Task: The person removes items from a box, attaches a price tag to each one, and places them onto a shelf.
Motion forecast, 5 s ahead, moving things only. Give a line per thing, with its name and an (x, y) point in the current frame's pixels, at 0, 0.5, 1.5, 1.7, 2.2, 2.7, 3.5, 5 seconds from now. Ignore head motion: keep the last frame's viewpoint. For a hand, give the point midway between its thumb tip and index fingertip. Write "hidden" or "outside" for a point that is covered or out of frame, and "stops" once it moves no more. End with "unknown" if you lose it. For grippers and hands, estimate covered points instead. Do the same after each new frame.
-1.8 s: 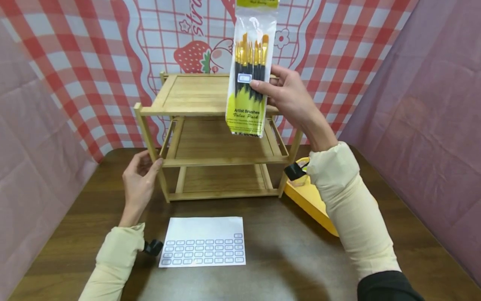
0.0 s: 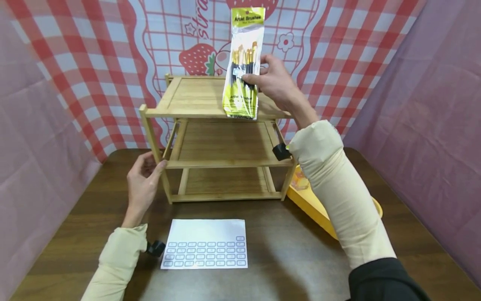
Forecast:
yellow-green pack of artist brushes: (243, 65) (239, 73) (237, 86) stops
right hand: (252, 71) (245, 77) (247, 91) (250, 90) (255, 86) (271, 114) (306, 150) (332, 180)

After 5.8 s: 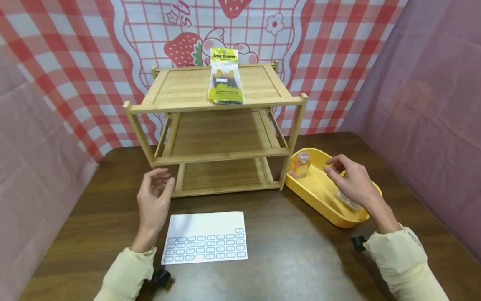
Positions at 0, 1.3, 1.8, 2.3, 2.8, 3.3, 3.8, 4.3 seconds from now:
left hand: (176, 174) (283, 191) (296, 188) (303, 186) stops
right hand: (329, 166) (321, 165) (316, 165) (316, 164) (316, 162) (310, 161) (306, 163) (308, 165)

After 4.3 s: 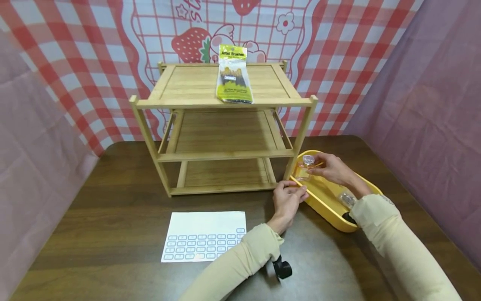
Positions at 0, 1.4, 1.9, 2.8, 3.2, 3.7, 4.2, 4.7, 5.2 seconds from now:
small pink glass perfume bottle: (304, 168) (318, 163) (321, 167) (306, 184) (295, 190) (283, 198) (277, 203) stops
left hand: (306, 185) (307, 186) (306, 190) (260, 197) (233, 195) (214, 196) (207, 200) (203, 199) (196, 198)
right hand: (312, 167) (329, 162) (332, 167) (316, 184) (304, 190) (292, 197) (286, 200) stops

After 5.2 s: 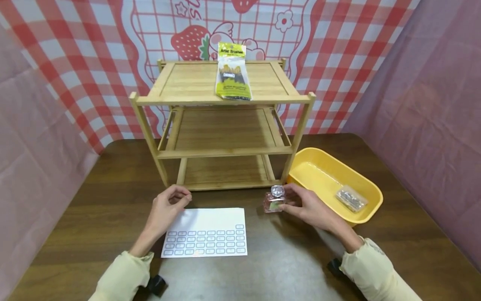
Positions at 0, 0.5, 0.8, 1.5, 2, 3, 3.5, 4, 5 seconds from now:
white sheet of price labels: (206, 232) (206, 232) (206, 232) (206, 232) (206, 232) (206, 232) (207, 235) (206, 228) (212, 220)
left hand: (195, 194) (184, 199) (182, 200) (181, 206) (182, 210) (183, 214) (183, 215) (182, 205) (190, 196)
right hand: (283, 200) (291, 202) (275, 210) (251, 213) (244, 210) (243, 213) (242, 210) (243, 205) (248, 198)

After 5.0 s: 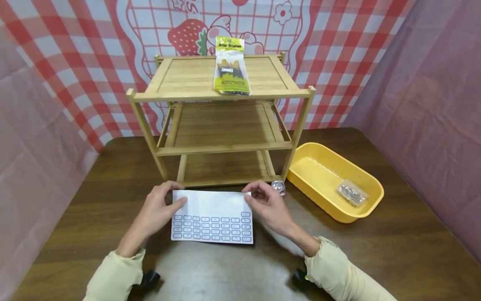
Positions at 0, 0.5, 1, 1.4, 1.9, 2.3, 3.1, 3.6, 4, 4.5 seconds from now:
white sheet of price labels: (212, 217) (211, 219) (213, 227) (207, 224) (211, 224) (212, 226) (211, 226) (210, 226) (210, 223) (211, 222)
left hand: (190, 193) (221, 194) (242, 200) (236, 196) (237, 198) (238, 203) (241, 204) (240, 206) (238, 205) (239, 202)
right hand: (248, 195) (244, 194) (242, 197) (244, 200) (246, 201) (243, 208) (244, 211) (245, 213) stops

